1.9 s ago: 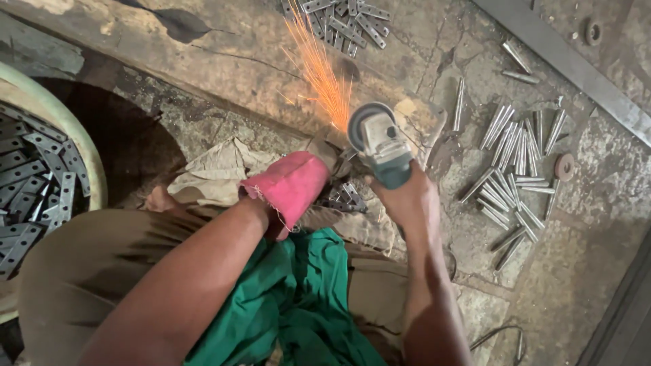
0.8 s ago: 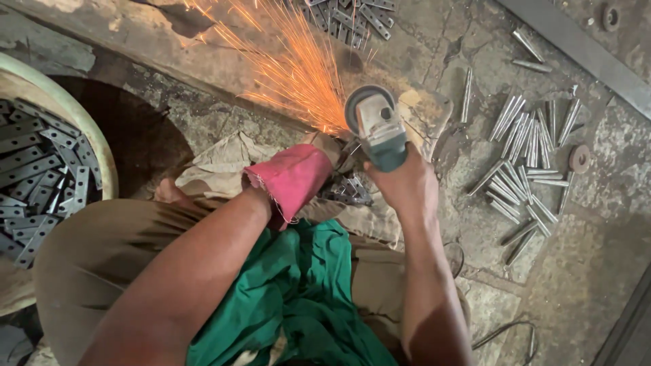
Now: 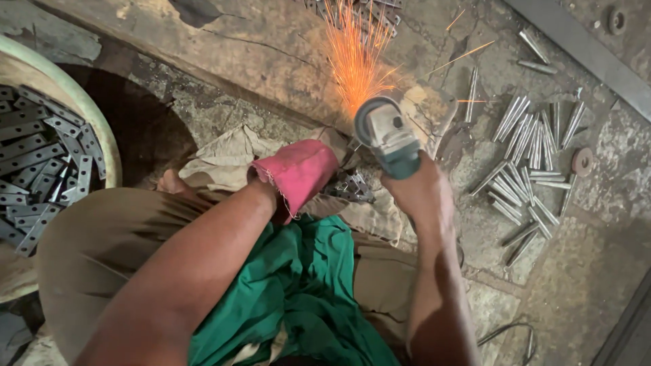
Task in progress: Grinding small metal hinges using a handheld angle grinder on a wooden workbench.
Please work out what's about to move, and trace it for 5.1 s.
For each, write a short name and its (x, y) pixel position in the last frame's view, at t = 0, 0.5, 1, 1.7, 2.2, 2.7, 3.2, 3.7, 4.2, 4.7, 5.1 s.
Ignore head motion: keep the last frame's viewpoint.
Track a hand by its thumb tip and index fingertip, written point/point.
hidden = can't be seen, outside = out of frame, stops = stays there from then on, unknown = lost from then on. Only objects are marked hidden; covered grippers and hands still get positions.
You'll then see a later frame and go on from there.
teal and silver angle grinder: (392, 138) (389, 138) (391, 135) (418, 136) (398, 128) (398, 127) (403, 131) (403, 134) stops
small metal hinge plate with holes: (352, 148) (352, 151) (355, 146) (364, 139) (363, 145) stops
left hand: (306, 195)/(315, 183) (295, 202)/(310, 187) (313, 189)/(316, 183) (323, 180)/(319, 181) stops
right hand: (384, 174)/(410, 157) (381, 174)/(408, 157) (381, 172)/(409, 156) (403, 172)/(430, 153) (389, 164)/(415, 150) (387, 164)/(418, 148) (397, 166)/(420, 152) (396, 172)/(422, 154) (395, 174)/(424, 152) (392, 174)/(420, 156) (394, 174)/(420, 158)

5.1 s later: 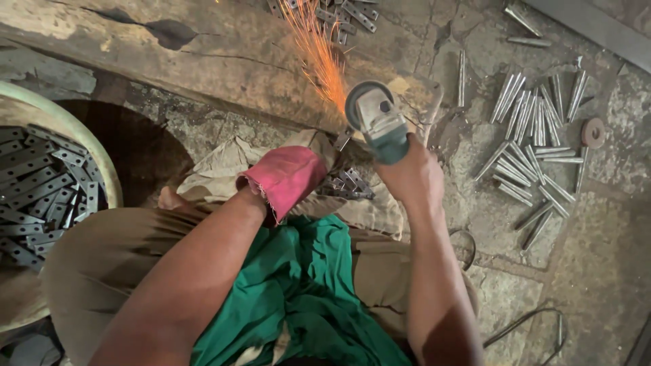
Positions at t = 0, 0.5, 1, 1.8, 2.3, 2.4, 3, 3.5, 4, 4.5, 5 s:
teal and silver angle grinder: (380, 124) (381, 128) (378, 130) (376, 119) (375, 116) (380, 121) (394, 124) (380, 123) (376, 117) (373, 120) (384, 120)
small metal hinge plate with holes: (343, 139) (343, 141) (344, 142) (341, 139) (343, 137) (341, 138) (338, 126) (342, 142) (338, 137) (336, 138) (329, 131)
left hand: (311, 174)/(307, 177) (310, 179)/(308, 181) (310, 179)/(307, 182) (311, 170)/(307, 173) (318, 160)/(326, 152) (311, 171)/(312, 170) (296, 172)/(302, 172) (295, 172)/(303, 171) (298, 169)/(304, 169) (302, 172)/(305, 171) (295, 169)/(296, 172)

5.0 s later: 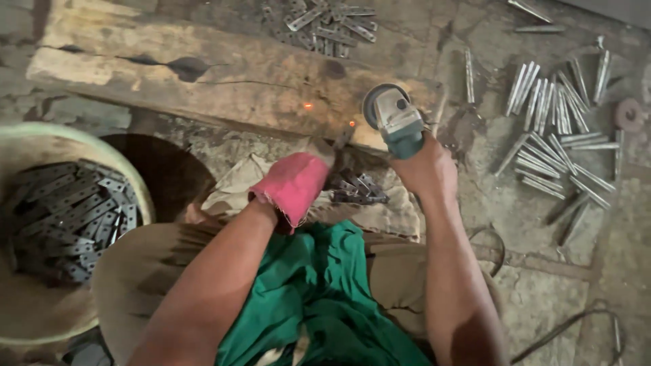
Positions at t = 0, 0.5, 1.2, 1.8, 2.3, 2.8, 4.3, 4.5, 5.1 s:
teal and silver angle grinder: (398, 122) (396, 113) (400, 139) (392, 143) (392, 138) (387, 140) (373, 139) (383, 130) (402, 125)
small metal hinge plate with holes: (344, 138) (355, 131) (368, 170) (361, 172) (360, 164) (358, 161) (345, 159) (349, 153) (354, 152)
left hand: (315, 177)/(317, 180) (322, 186)/(325, 178) (346, 202)/(344, 199) (347, 196)/(350, 190) (347, 190)/(350, 187) (360, 204)/(361, 203) (331, 180)/(333, 179) (322, 190)/(325, 189) (325, 190)/(326, 190)
right hand: (392, 156)/(417, 137) (388, 146)/(419, 124) (401, 177)/(429, 145) (390, 181)/(416, 151) (393, 175)/(416, 146) (388, 176)/(412, 156) (377, 176)/(404, 151) (376, 170)/(406, 149) (390, 163)/(422, 141)

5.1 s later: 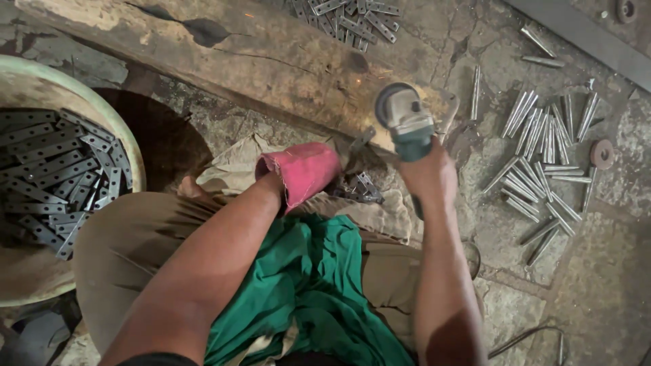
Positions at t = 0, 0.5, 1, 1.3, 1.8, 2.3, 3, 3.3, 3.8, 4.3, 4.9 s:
teal and silver angle grinder: (408, 123) (400, 129) (395, 133) (383, 133) (381, 142) (388, 143) (395, 137) (388, 145) (386, 144) (381, 147) (386, 142)
small metal hinge plate with holes: (361, 141) (362, 145) (359, 147) (356, 147) (351, 151) (352, 150) (359, 147) (355, 150) (352, 149) (348, 151) (353, 148)
left hand: (326, 175)/(325, 175) (317, 173)/(321, 176) (319, 171)/(323, 171) (317, 174)/(321, 176) (317, 177)/(321, 177) (319, 180)/(320, 180) (319, 180)/(324, 181) (316, 181)/(321, 182) (322, 180)/(322, 181) (322, 181)/(321, 181) (318, 195)/(326, 184)
right hand: (391, 159)/(423, 142) (394, 168)/(423, 147) (388, 170)/(416, 150) (375, 172)/(405, 153) (380, 179)/(406, 158) (390, 182)/(415, 157) (392, 176)/(420, 152) (391, 183)/(418, 156) (388, 182)/(414, 157) (387, 186)/(410, 159) (386, 181)/(409, 159)

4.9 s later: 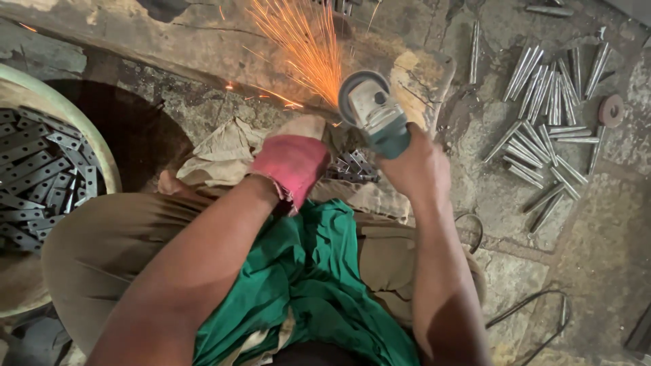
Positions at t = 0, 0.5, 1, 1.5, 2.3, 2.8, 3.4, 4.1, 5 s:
teal and silver angle grinder: (377, 116) (411, 117) (411, 116) (378, 111) (407, 107) (389, 115) (390, 116) (385, 126) (385, 120)
small metal hinge plate with holes: (342, 125) (356, 123) (353, 119) (344, 121) (350, 126) (348, 129) (348, 127) (345, 134) (345, 134)
left hand: (307, 179)/(314, 166) (326, 138)/(326, 140) (314, 167)/(316, 171) (316, 167)/(318, 166) (312, 168)/(312, 170) (313, 158)/(314, 157) (280, 169)/(281, 166) (302, 158)/(302, 155) (313, 156)/(315, 149)
right hand: (379, 158)/(403, 134) (402, 160)/(437, 133) (401, 158)/(431, 132) (378, 154)/(405, 131) (398, 150)/(428, 127) (388, 159)/(415, 132) (388, 162)/(417, 135) (389, 169)/(416, 138) (386, 163)/(416, 134)

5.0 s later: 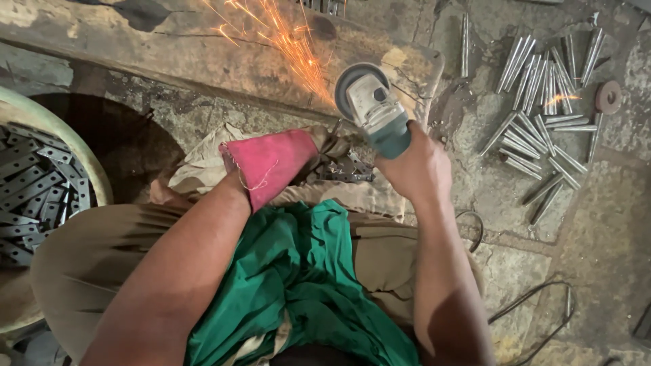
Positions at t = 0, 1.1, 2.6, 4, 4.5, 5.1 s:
teal and silver angle grinder: (377, 113) (394, 101) (392, 96) (375, 105) (368, 110) (376, 109)
small metal hinge plate with holes: (336, 130) (337, 111) (342, 118) (331, 110) stops
left hand: (304, 155)/(305, 147) (297, 168)/(300, 171) (303, 155)/(306, 152) (302, 159)/(309, 156) (299, 164)/(309, 157) (313, 138)/(308, 134)
right hand: (381, 158)/(410, 125) (389, 148)/(418, 120) (387, 141)/(417, 113) (379, 153)/(408, 118) (370, 160)/(401, 123) (378, 157)/(408, 122)

